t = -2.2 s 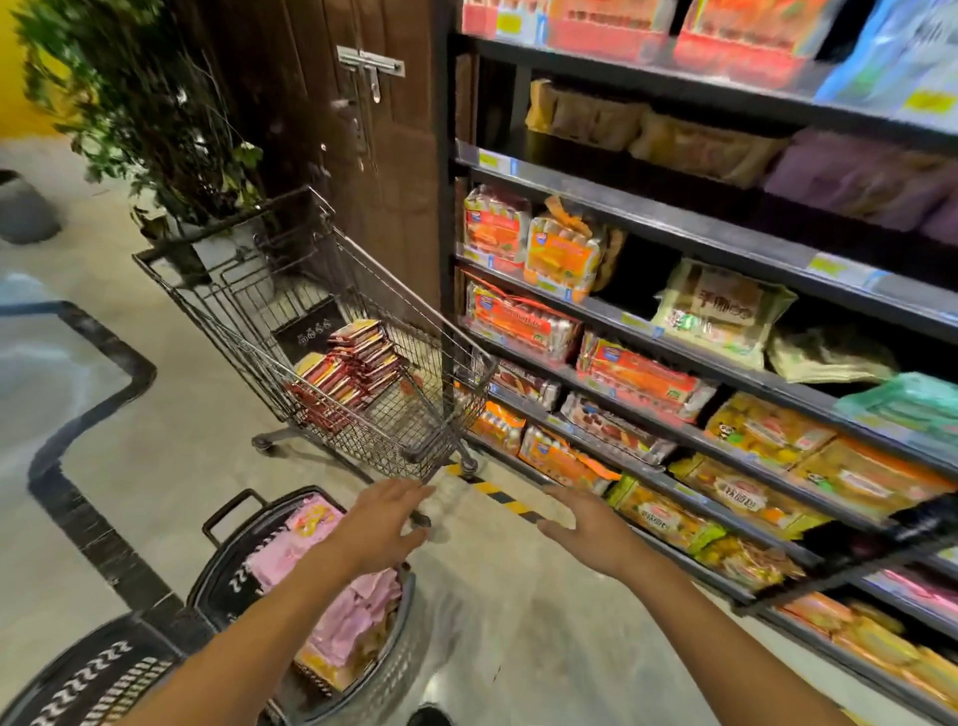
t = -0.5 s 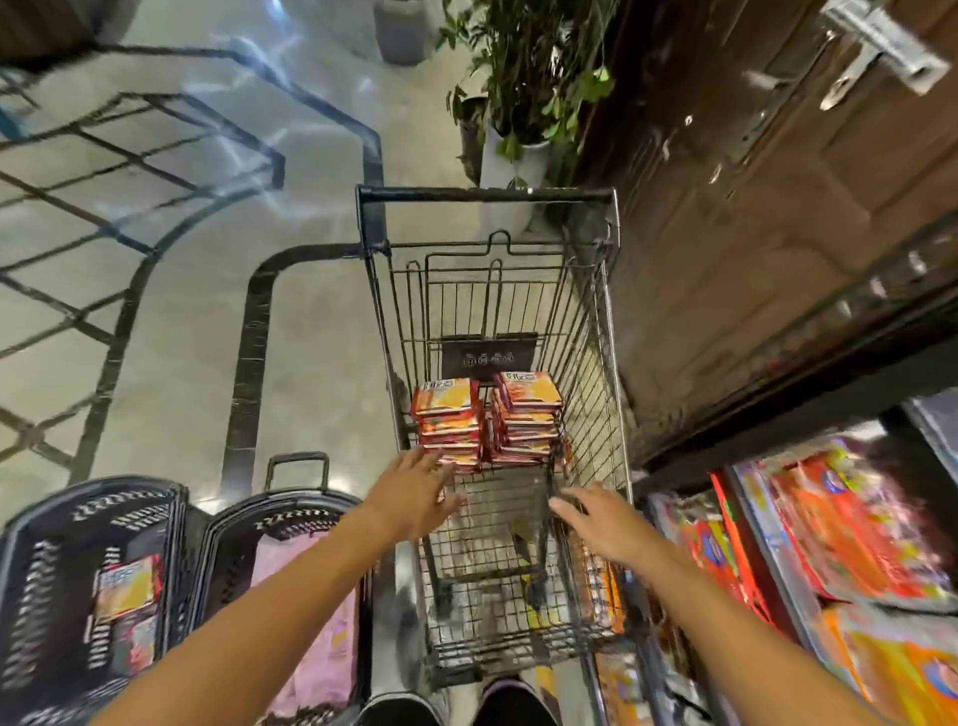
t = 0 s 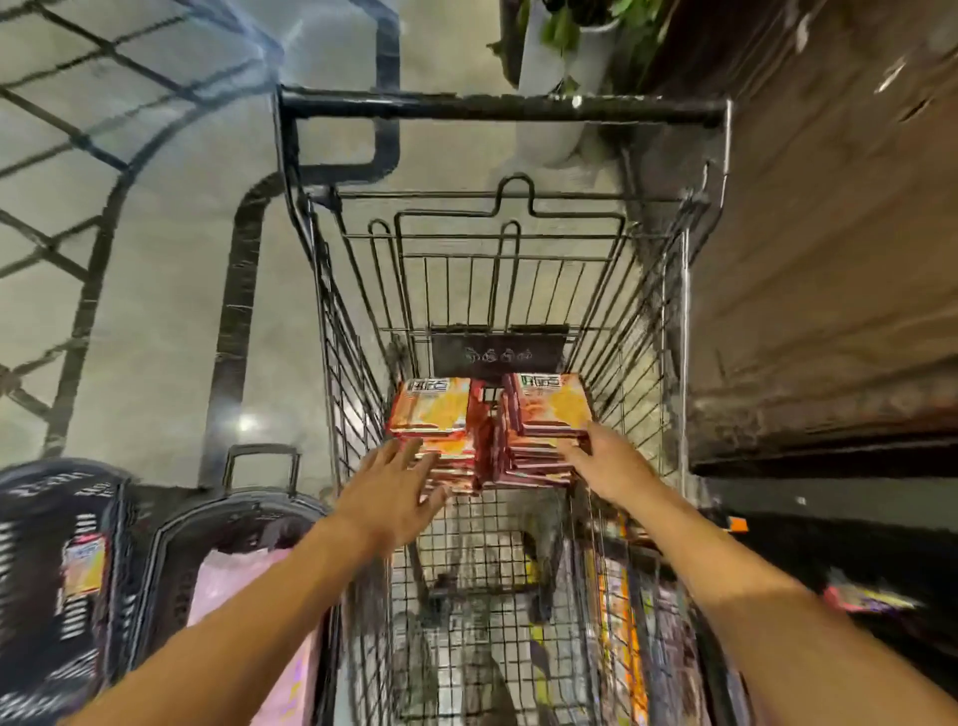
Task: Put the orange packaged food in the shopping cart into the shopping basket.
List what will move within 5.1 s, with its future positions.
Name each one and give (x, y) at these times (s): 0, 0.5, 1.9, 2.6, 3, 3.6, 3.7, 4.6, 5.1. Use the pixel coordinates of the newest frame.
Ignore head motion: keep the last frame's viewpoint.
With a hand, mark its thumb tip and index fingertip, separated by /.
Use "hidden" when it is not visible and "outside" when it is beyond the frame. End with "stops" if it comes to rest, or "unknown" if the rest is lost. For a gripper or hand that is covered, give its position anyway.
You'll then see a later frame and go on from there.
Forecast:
orange biscuit packet: (434, 404) (434, 404) (452, 413) (430, 454) (256, 689) outside outside outside outside
orange and pink biscuit packet: (548, 401) (548, 397) (540, 437) (579, 502) outside outside outside outside outside
left hand: (455, 480)/(436, 442) (456, 463)/(442, 428) (448, 431)/(419, 382) (422, 477)/(388, 402) outside/(149, 635) outside outside unknown
right hand: (554, 439)/(577, 425) (530, 405)/(590, 392) (537, 445)/(575, 419) (592, 528)/(666, 483) outside outside outside outside outside

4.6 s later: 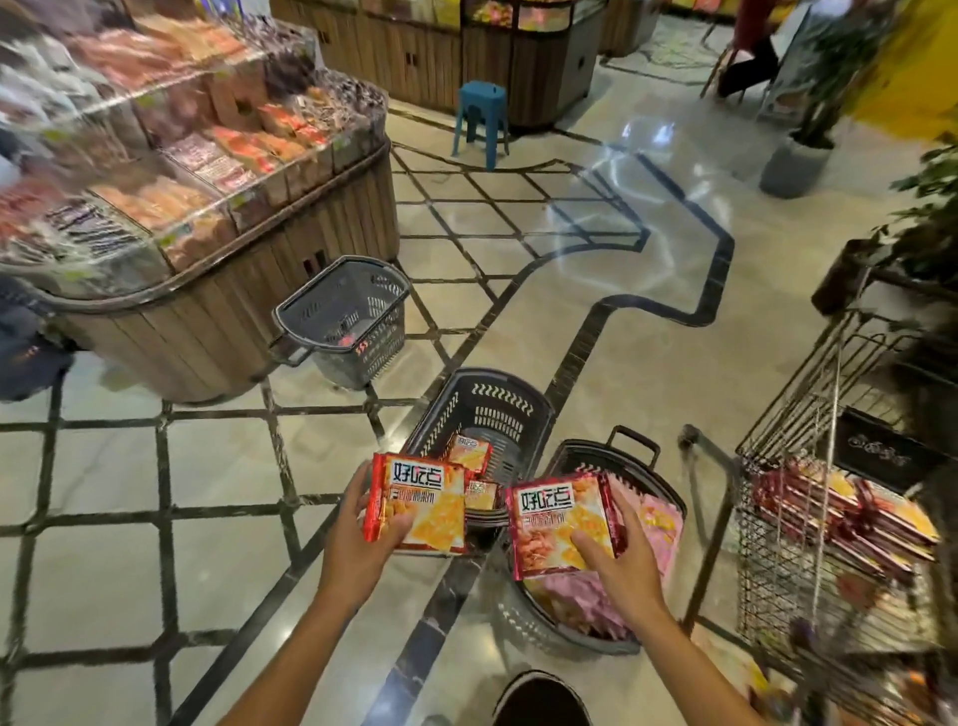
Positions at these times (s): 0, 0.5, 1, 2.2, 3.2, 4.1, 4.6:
orange biscuit packet: (419, 503) (414, 411) (441, 411) (468, 436) (468, 450) stops
orange and pink biscuit packet: (561, 524) (519, 439) (498, 451) (475, 482) (475, 492) stops
left hand: (414, 514)/(386, 464) (413, 408)/(395, 383) (440, 410)/(434, 387) (468, 435)/(462, 418) (454, 455)/(460, 441) (438, 333)/(457, 325) (456, 403)/(485, 389)
right hand: (572, 535)/(608, 492) (525, 446)/(549, 423) (500, 452)/(520, 441) (470, 490)/(479, 478) (472, 486)/(481, 479) (482, 393)/(501, 389) (512, 464)/(538, 453)

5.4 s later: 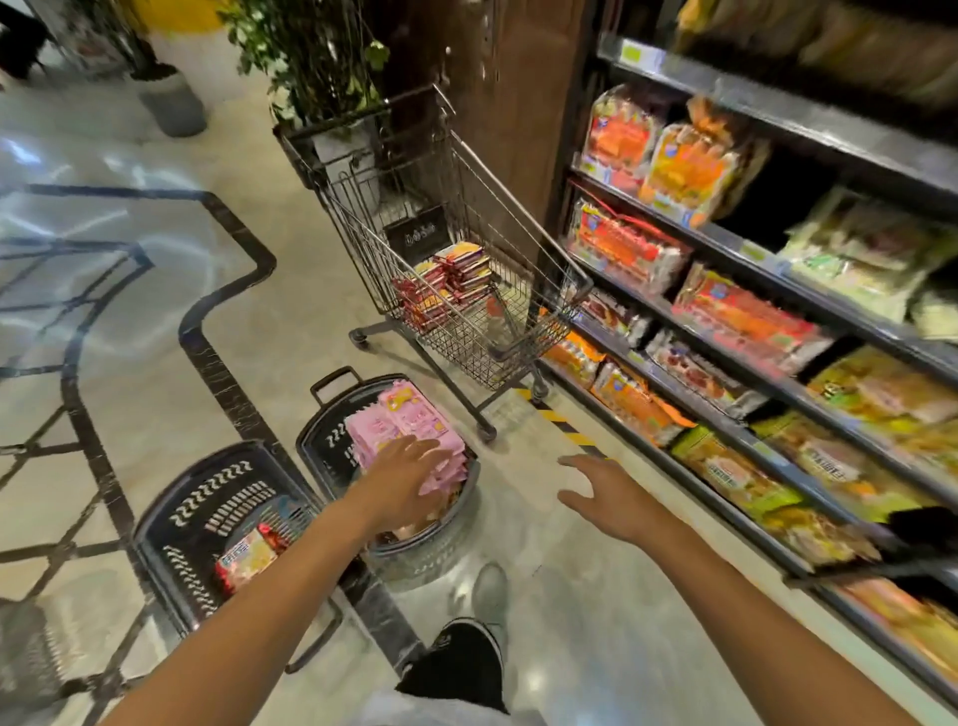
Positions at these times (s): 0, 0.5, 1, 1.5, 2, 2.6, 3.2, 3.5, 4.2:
left hand: (445, 493)/(449, 454) (485, 345)/(479, 334) (496, 288)/(484, 287) (486, 265)/(467, 252) (472, 263)/(455, 251) (453, 271)/(437, 266) (445, 279)/(434, 275) (428, 267)/(417, 271) (423, 272)/(404, 270)
right hand: (558, 495)/(560, 462) (576, 350)/(572, 334) (560, 277)/(551, 267) (526, 240)/(514, 236) (513, 235)/(506, 233) (473, 245)/(471, 239) (454, 256)/(466, 233) (456, 253)/(473, 244) (465, 252)/(479, 247)

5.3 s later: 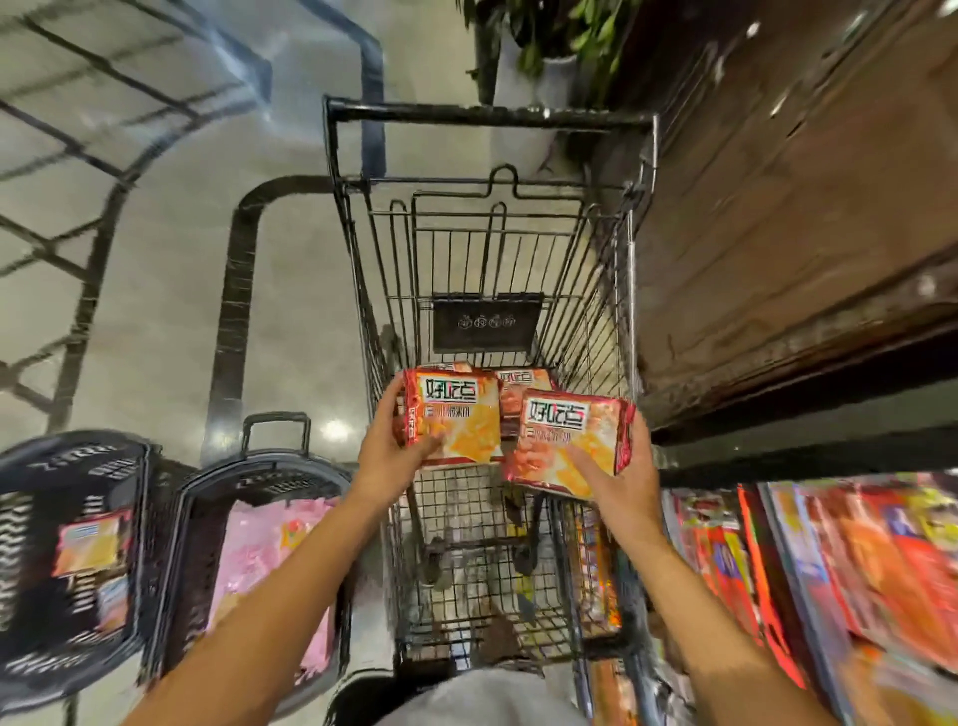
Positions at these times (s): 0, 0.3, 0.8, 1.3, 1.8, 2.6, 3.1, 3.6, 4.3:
orange biscuit packet: (454, 416) (420, 469) (316, 662) outside outside outside outside outside (23, 559)
orange and pink biscuit packet: (570, 443) (590, 501) (547, 637) outside outside outside outside (45, 615) (108, 606)
left hand: (441, 439)/(404, 372) (398, 506)/(356, 426) outside/(200, 664) outside outside outside outside outside outside
right hand: (566, 451)/(618, 408) (593, 519)/(662, 457) (547, 684)/(607, 562) outside outside outside outside (10, 618)/(73, 572) (95, 615)/(138, 568)

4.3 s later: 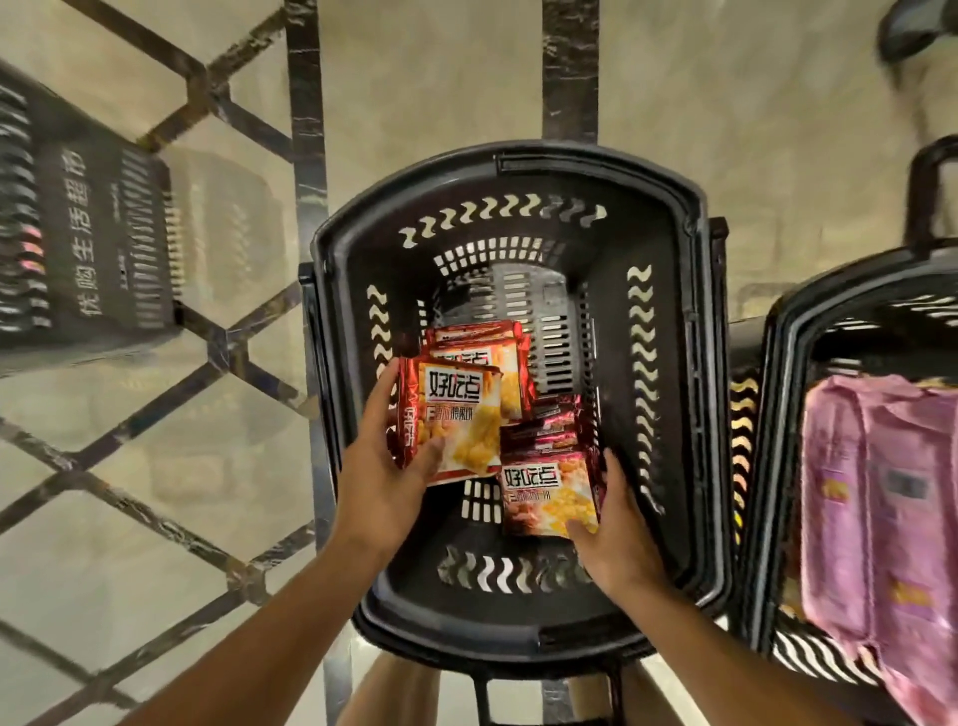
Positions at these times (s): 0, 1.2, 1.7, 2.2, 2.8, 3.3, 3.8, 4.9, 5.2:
orange biscuit packet: (451, 419) (461, 397) stops
left hand: (443, 438)/(396, 362) (457, 470)/(455, 402) outside unknown
right hand: (570, 518)/(612, 446) (574, 548)/(554, 503) outside unknown

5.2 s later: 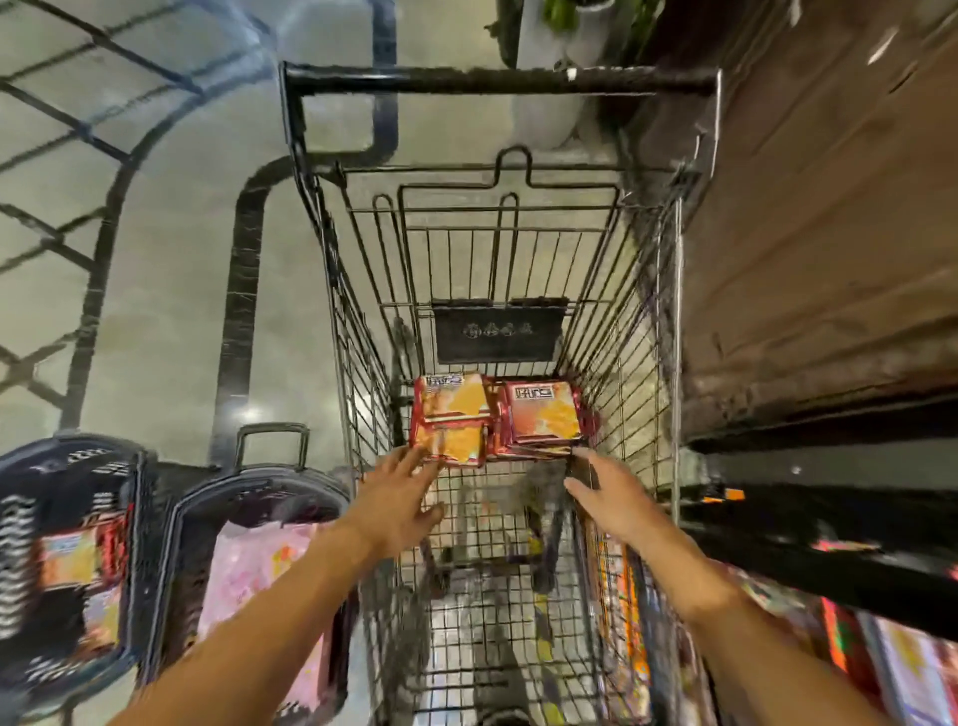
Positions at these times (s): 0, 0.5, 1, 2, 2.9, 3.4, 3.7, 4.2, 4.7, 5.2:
orange biscuit packet: (454, 397) (454, 397) (454, 397) (455, 396) (415, 537) outside outside hidden hidden outside
orange and pink biscuit packet: (542, 412) (542, 412) (538, 411) (550, 432) (565, 617) outside outside outside outside outside
left hand: (449, 503)/(448, 443) (460, 458)/(453, 421) (455, 460)/(450, 420) (455, 414)/(438, 396) (390, 580)/(360, 486) outside outside unknown
right hand: (566, 477)/(573, 445) (558, 424)/(573, 402) (533, 428)/(580, 393) (561, 440)/(578, 429) (587, 647)/(610, 605) outside outside outside outside outside

